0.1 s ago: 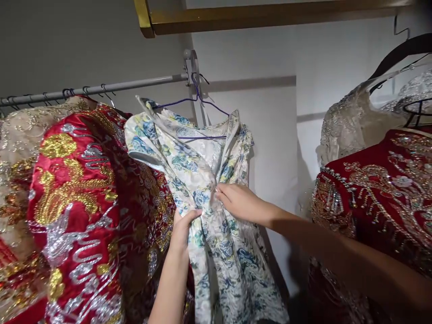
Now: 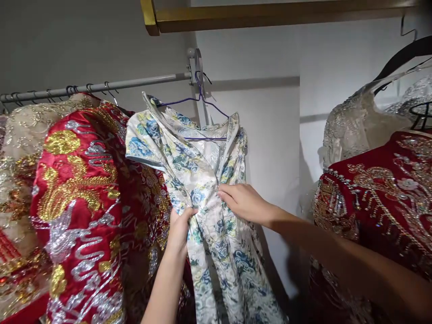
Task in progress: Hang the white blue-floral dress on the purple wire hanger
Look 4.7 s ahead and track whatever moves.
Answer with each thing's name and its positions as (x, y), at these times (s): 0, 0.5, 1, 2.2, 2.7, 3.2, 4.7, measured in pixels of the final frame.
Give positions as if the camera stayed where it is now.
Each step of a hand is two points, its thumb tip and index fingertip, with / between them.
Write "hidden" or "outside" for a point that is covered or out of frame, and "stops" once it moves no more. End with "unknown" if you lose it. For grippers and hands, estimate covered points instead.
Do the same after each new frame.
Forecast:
white blue-floral dress: (213, 221) (205, 216) (218, 227) (215, 214) (214, 204) (240, 219) (213, 212)
left hand: (197, 209)/(188, 196) (193, 215)/(185, 201) (221, 203)/(215, 196) (205, 106)/(200, 108) unknown
right hand: (220, 193)/(227, 202) (215, 194)/(216, 194) (223, 200)/(215, 198) (207, 98)/(216, 95) (223, 154)/(221, 149) (227, 190)/(215, 174) (225, 136)/(225, 139)

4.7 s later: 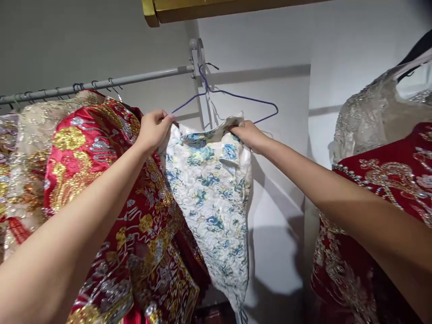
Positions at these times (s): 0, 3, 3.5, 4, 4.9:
white blue-floral dress: (215, 207) (203, 191) (213, 206) (209, 205) (227, 212)
right hand: (227, 131)/(228, 133) (257, 87)/(261, 94) (247, 127)/(248, 127) (213, 181)/(219, 187) (219, 161)/(219, 161)

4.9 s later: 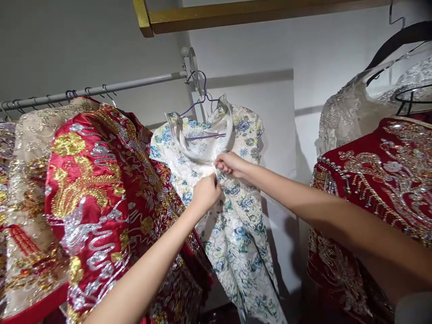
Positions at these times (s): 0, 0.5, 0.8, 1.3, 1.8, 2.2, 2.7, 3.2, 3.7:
white blue-floral dress: (226, 207) (223, 186) (219, 206) (217, 206) (213, 200) (217, 206) (224, 199) (209, 193) (233, 227)
right hand: (216, 160)/(216, 160) (212, 102)/(210, 101) (214, 101)/(212, 105) (216, 109)/(217, 112) (213, 137)/(215, 143) (199, 109)/(205, 120) (205, 110)/(206, 115) (211, 143)/(216, 146) (207, 179)/(220, 184)

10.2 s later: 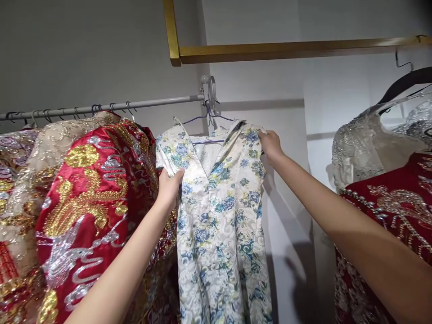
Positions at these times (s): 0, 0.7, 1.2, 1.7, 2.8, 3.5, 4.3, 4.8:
white blue-floral dress: (217, 216) (221, 222) (236, 226) (241, 225) (233, 220) (238, 204) (211, 271) (161, 278)
purple wire hanger: (209, 126) (209, 126) (209, 126) (209, 126) (209, 126) (209, 126) (209, 126) (222, 123)
left hand: (185, 169)/(179, 166) (194, 170)/(188, 168) (225, 188)/(221, 189) (222, 173)/(219, 181) (214, 115)/(214, 118) (164, 156)/(165, 162) (213, 169)/(203, 181) (182, 172)/(169, 185)
right hand: (258, 131)/(259, 131) (209, 176)/(214, 185) (220, 172)/(222, 177) (217, 156)/(220, 161) (216, 110)/(218, 117) (233, 156)/(242, 162) (209, 187)/(220, 191) (243, 114)/(244, 115)

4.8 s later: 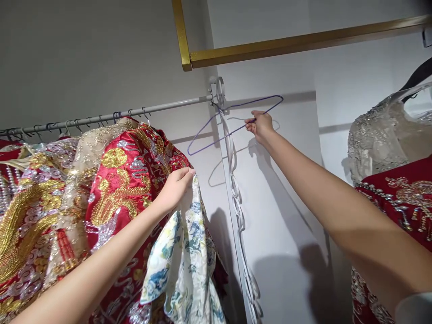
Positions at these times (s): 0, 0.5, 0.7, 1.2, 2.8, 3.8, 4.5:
white blue-floral dress: (186, 261) (179, 247) (188, 239) (195, 230) (222, 259) outside outside
purple wire hanger: (231, 121) (220, 119) (221, 117) (221, 116) (253, 149) (311, 318) (299, 319)
left hand: (198, 170)/(186, 182) (156, 139)/(177, 151) (173, 126)/(184, 135) (174, 130)/(179, 133) (227, 184)/(234, 188) (227, 239)/(242, 272) (267, 271)/(270, 314)
right hand: (251, 112)/(253, 112) (246, 113)/(250, 113) (245, 106)/(249, 108) (247, 111)/(247, 109) unknown

